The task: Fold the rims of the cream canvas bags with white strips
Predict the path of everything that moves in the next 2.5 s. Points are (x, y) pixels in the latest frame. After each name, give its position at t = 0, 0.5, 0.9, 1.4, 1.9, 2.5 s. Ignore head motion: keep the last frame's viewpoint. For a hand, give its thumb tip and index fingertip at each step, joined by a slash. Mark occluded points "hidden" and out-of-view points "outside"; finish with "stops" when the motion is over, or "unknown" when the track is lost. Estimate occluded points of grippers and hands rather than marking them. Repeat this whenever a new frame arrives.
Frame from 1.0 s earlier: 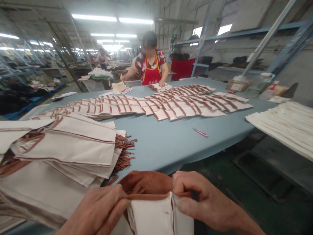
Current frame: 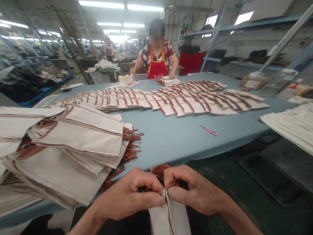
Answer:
cream canvas bag with brown rim: (169, 212) (164, 211) (164, 211) (164, 224) (159, 216) (165, 216)
left hand: (169, 204)/(160, 212) (164, 199)/(157, 214) (162, 184)/(139, 201) (162, 215)/(153, 229) (150, 193)/(152, 205) (154, 199)/(164, 202)
right hand: (166, 195)/(177, 196) (163, 212)/(175, 197) (161, 193)/(172, 196) (162, 214)/(170, 214) (164, 195)/(169, 204) (164, 198)/(170, 206)

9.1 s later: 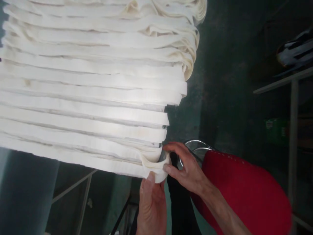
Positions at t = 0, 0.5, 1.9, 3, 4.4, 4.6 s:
white fabric strip: (78, 159) (70, 158) (70, 158) (62, 160) hidden (58, 161)
left hand: (151, 169)/(144, 152) (148, 171)/(150, 155) (150, 170)/(158, 165) (138, 185)/(150, 181) (92, 199)/(123, 191) (97, 184)/(115, 169)
right hand: (163, 165)/(164, 153) (163, 165)/(163, 169) (161, 180)/(159, 178) (142, 204)/(141, 213) unknown

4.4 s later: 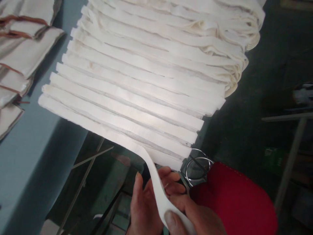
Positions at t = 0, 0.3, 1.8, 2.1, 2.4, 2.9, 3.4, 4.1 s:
white fabric strip: hidden (107, 136) hidden hidden hidden hidden outside outside
left hand: (143, 172)/(168, 172) (135, 163)/(154, 154) unknown

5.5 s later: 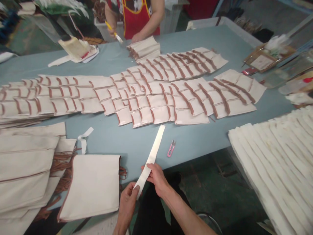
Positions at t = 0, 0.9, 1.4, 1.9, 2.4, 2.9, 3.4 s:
white fabric strip: (151, 161) (152, 159) (149, 151) hidden hidden hidden hidden
white fabric strip: hidden hidden hidden hidden (235, 158) (235, 158) (241, 169)
left hand: (140, 184)/(138, 194) (137, 190)/(137, 187) unknown
right hand: (147, 162)/(145, 162) (142, 179)/(141, 177) (177, 183)/(175, 180) outside outside outside outside

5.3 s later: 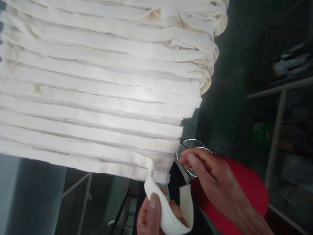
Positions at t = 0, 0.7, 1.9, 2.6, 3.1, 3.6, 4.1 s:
white fabric strip: hidden (147, 159) (133, 166) (132, 164) (102, 158) (10, 158) (53, 207)
right hand: (187, 155)/(180, 158) (138, 163)/(146, 185) (86, 195)/(126, 191) (22, 225)/(90, 213) unknown

